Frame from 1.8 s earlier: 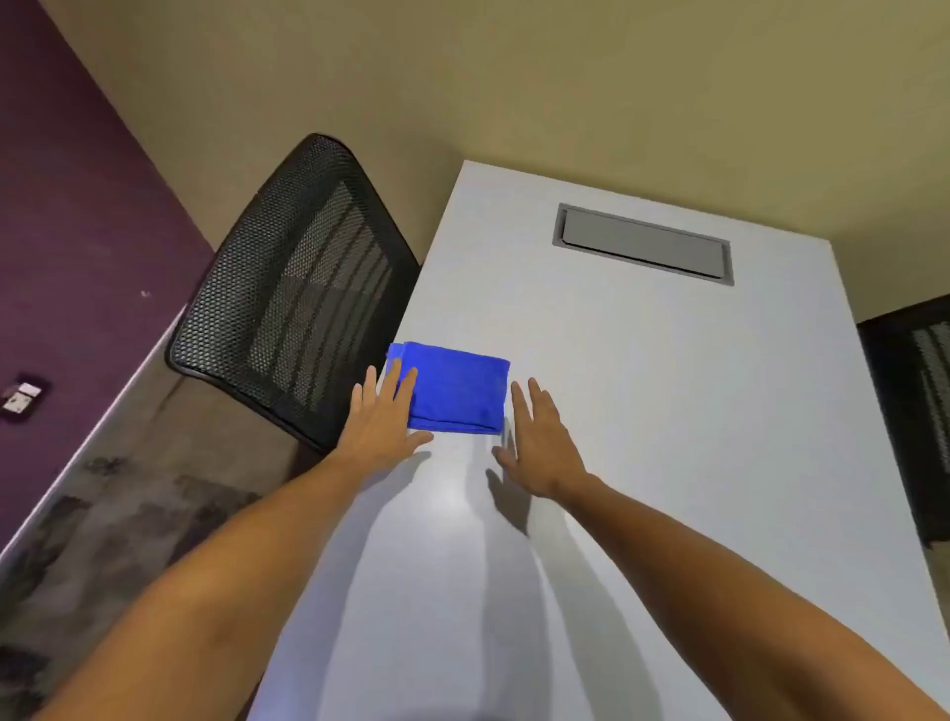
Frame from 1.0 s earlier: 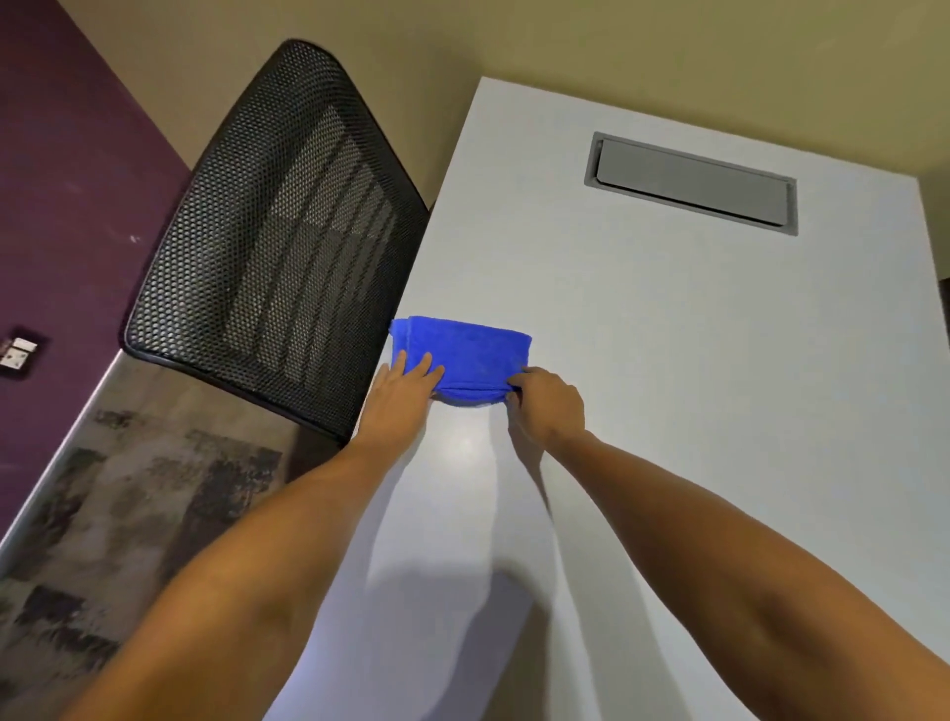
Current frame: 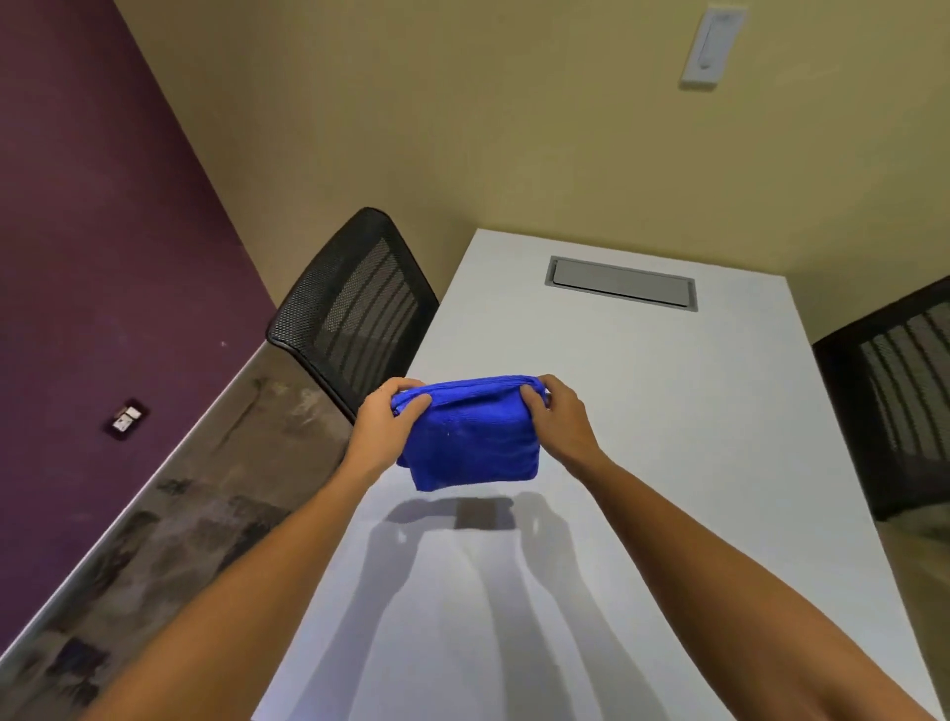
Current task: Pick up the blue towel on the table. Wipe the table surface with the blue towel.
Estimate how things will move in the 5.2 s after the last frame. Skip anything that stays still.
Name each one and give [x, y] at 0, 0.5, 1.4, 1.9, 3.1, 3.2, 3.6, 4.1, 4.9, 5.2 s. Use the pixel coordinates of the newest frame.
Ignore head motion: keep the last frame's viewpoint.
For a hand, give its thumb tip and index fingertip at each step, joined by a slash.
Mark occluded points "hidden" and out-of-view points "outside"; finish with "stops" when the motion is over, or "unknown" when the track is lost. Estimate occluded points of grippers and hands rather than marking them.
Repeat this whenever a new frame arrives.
blue towel: [471, 431] [515, 544] [600, 564] [599, 590] [641, 684] [639, 699] outside outside outside outside
left hand: [423, 395]/[427, 389] [461, 460]/[467, 459] [531, 546]/[584, 538] [582, 524]/[589, 522] [597, 577]/[605, 606] [620, 621]/[624, 653] outside outside/[710, 667] outside/[739, 674] outside/[740, 671]
right hand: [527, 385]/[523, 393] [595, 467]/[574, 473] [660, 487]/[653, 495] [686, 573]/[655, 551] outside/[863, 675] outside/[835, 699] outside outside outside outside

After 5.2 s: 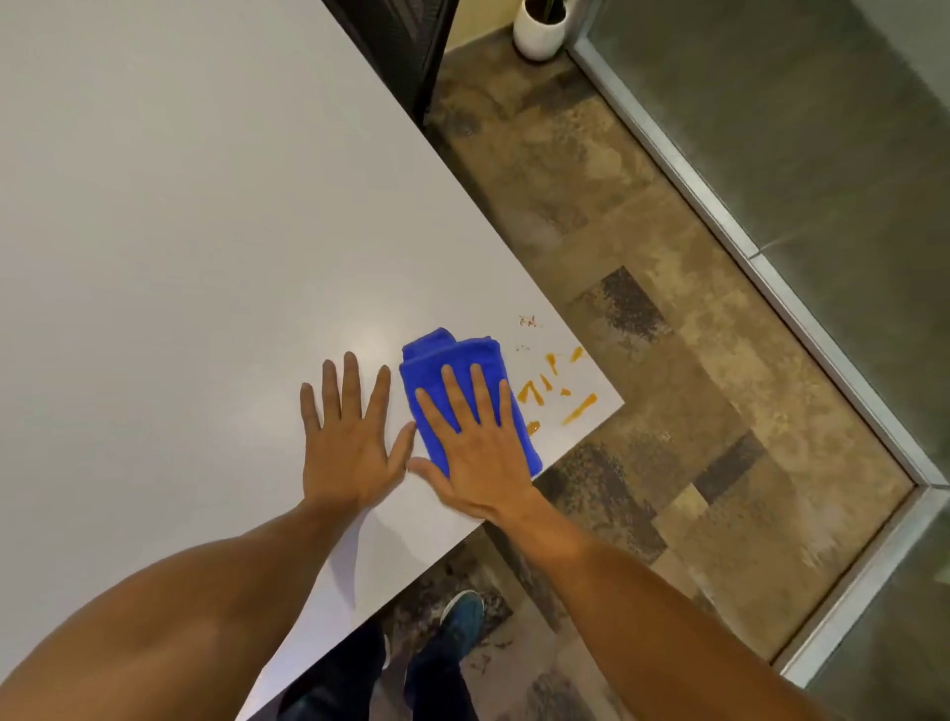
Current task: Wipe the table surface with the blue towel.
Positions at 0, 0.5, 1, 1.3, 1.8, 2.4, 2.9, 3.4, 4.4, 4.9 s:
blue towel: [468, 409] [504, 346] [531, 353] [568, 379] [548, 430] [538, 330] [516, 391] [521, 385] [509, 413] [538, 361]
right hand: [410, 458]/[430, 386] [449, 379]/[474, 325] [486, 353]/[516, 311] [526, 366]/[570, 338] [499, 420]/[541, 386] [496, 324]/[527, 287] [474, 388]/[498, 345] [477, 385]/[501, 343] [467, 407]/[490, 363] [496, 356]/[523, 319]

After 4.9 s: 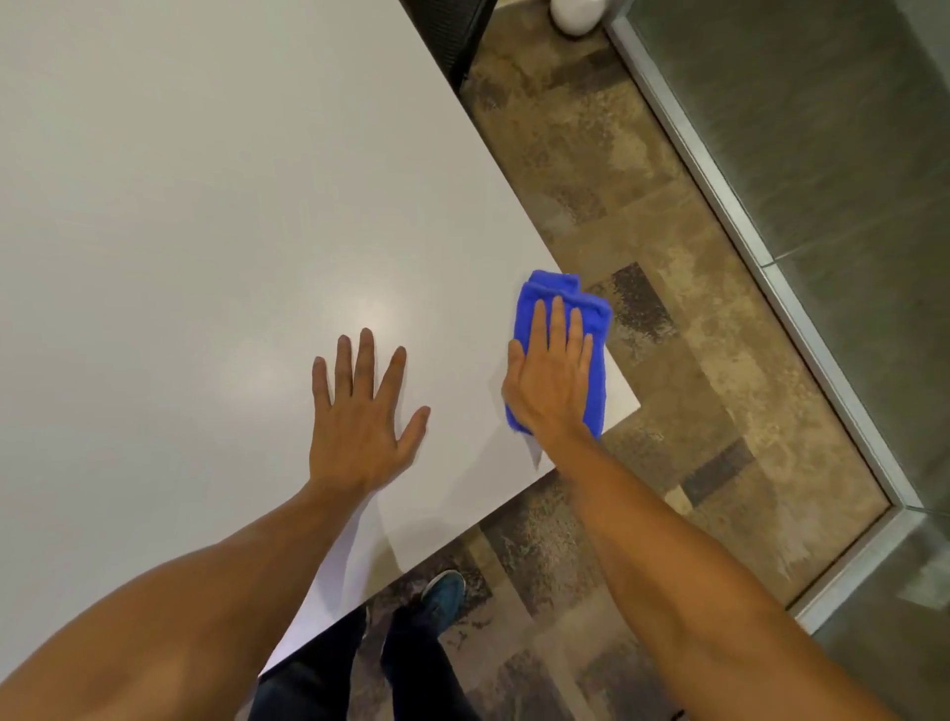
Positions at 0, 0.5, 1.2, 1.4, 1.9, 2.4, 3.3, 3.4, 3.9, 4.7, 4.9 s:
blue towel: [558, 355] [508, 428] [519, 421] [547, 380] [535, 427] [557, 388] [571, 351] [547, 354] [553, 397] [489, 309] [549, 292]
right hand: [517, 346]/[547, 310] [473, 442]/[479, 394] [477, 420]/[494, 383] [513, 381]/[523, 332] [509, 430]/[518, 381] [538, 396]/[538, 340] [538, 352]/[561, 306] [504, 345]/[532, 306] [528, 379]/[557, 346] [443, 323]/[460, 272] [505, 296]/[532, 252]

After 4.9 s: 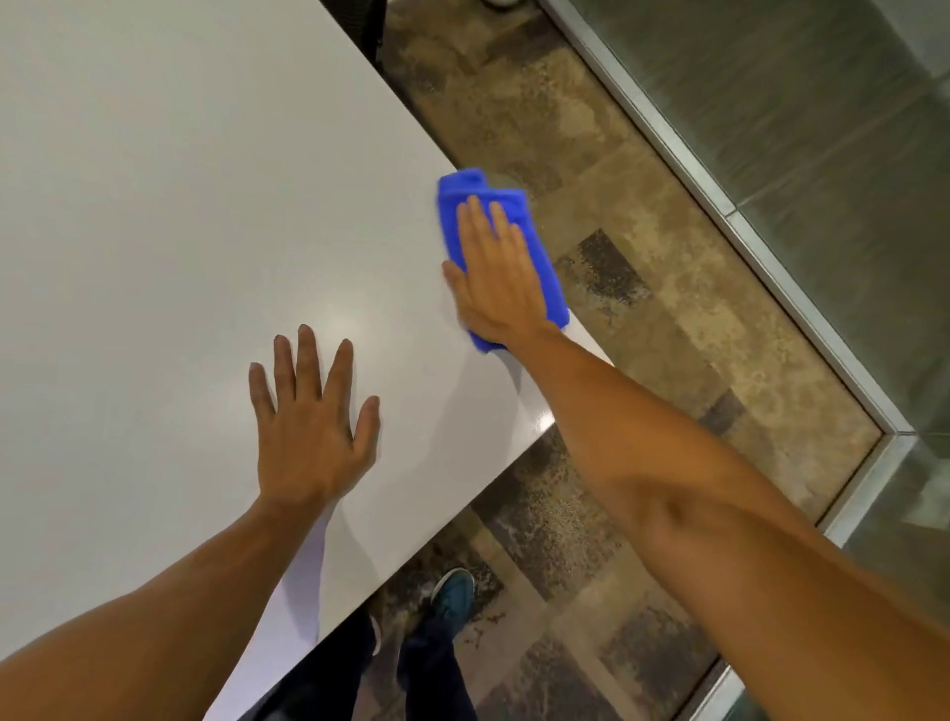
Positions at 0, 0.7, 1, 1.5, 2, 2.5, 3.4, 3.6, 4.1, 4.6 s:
blue towel: [500, 259] [431, 397] [485, 289] [498, 369] [512, 392] [508, 410] [476, 432] [488, 401] [558, 364] [417, 497]
right hand: [454, 269]/[476, 219] [380, 412]/[389, 352] [441, 288]/[463, 242] [449, 353]/[475, 309] [478, 383]/[482, 351] [486, 396]/[485, 363] [461, 398]/[464, 366] [469, 378]/[471, 340] [539, 356]/[560, 324] [361, 523]/[401, 462]

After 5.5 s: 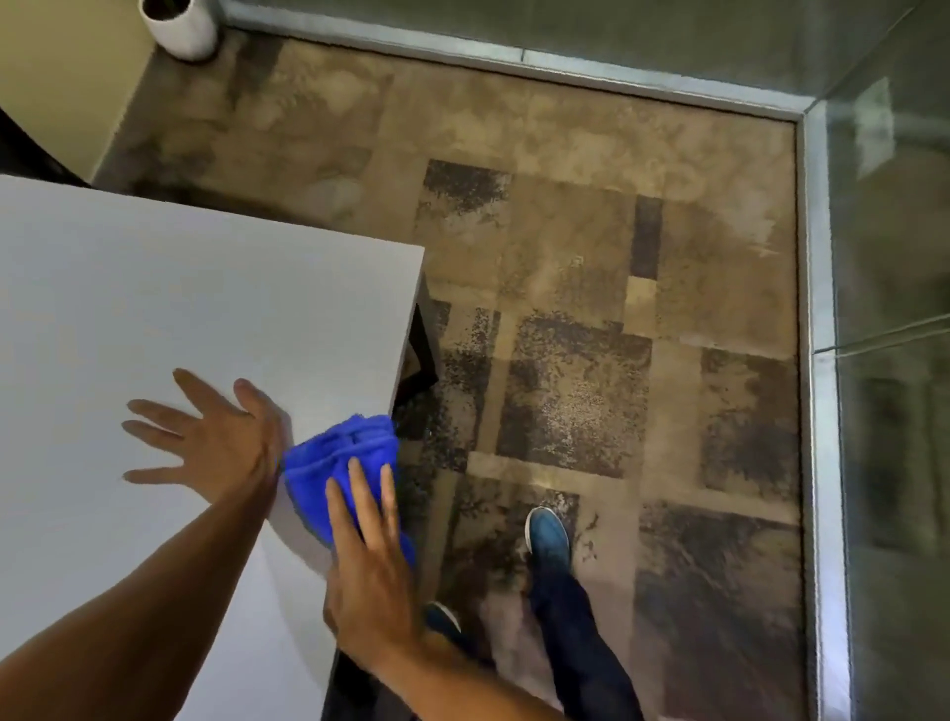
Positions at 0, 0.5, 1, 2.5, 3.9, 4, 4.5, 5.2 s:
blue towel: [350, 488] [377, 510] [364, 487] [401, 329] [407, 317] [394, 346] [403, 369] [430, 339]
left hand: [241, 386]/[194, 386] [312, 309]/[273, 285] [316, 300]/[271, 274] [306, 307]/[276, 273] [308, 305]/[275, 276] [312, 304]/[277, 275] [320, 290]/[281, 271] [315, 293]/[284, 276]
right hand: [341, 558]/[336, 474] [370, 477]/[406, 428] [370, 451]/[404, 418] [403, 310]/[431, 288] [401, 299]/[441, 260] [390, 332]/[430, 289] [397, 354]/[422, 303] [412, 289]/[421, 293]

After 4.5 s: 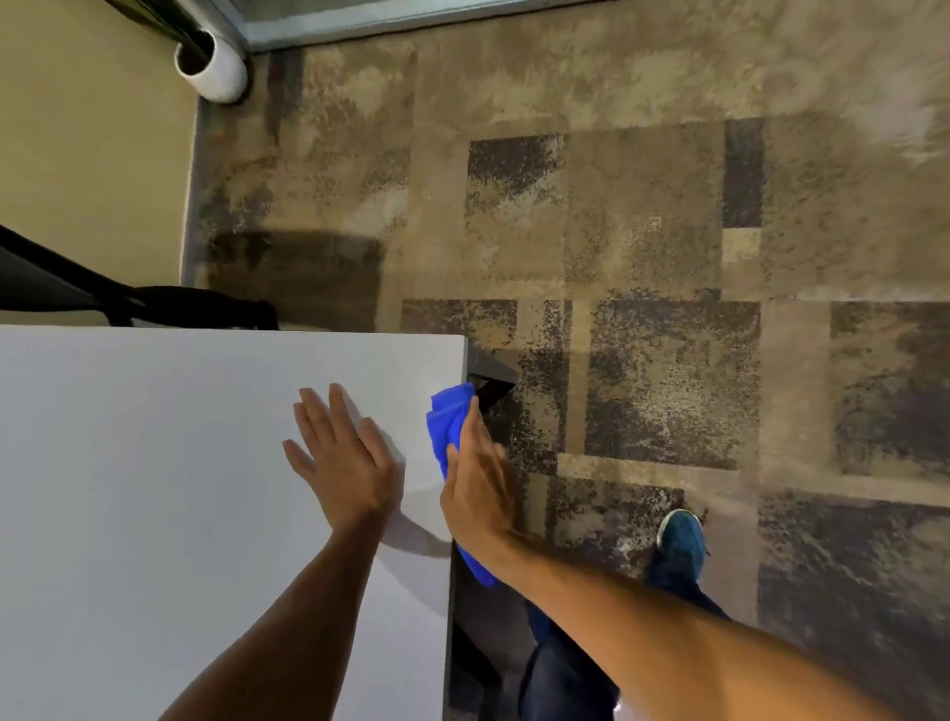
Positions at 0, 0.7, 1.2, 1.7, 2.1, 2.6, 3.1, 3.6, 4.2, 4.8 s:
blue towel: [462, 473] [486, 429] [482, 437] [592, 393] [544, 327] [528, 345] [491, 346] [405, 337] [505, 343] [394, 336]
left hand: [366, 413]/[330, 385] [363, 413]/[335, 387] [362, 418]/[329, 397] [405, 354]/[359, 378] [378, 354]/[344, 362] [376, 367]/[336, 374] stops
right hand: [453, 455]/[472, 394] [458, 382]/[471, 373] [457, 397]/[471, 368] [548, 362]/[530, 368] [504, 304]/[488, 301] [484, 321]/[481, 339] [451, 328]/[438, 336] [370, 324]/[351, 337] [470, 331]/[440, 337] [378, 324]/[363, 343]

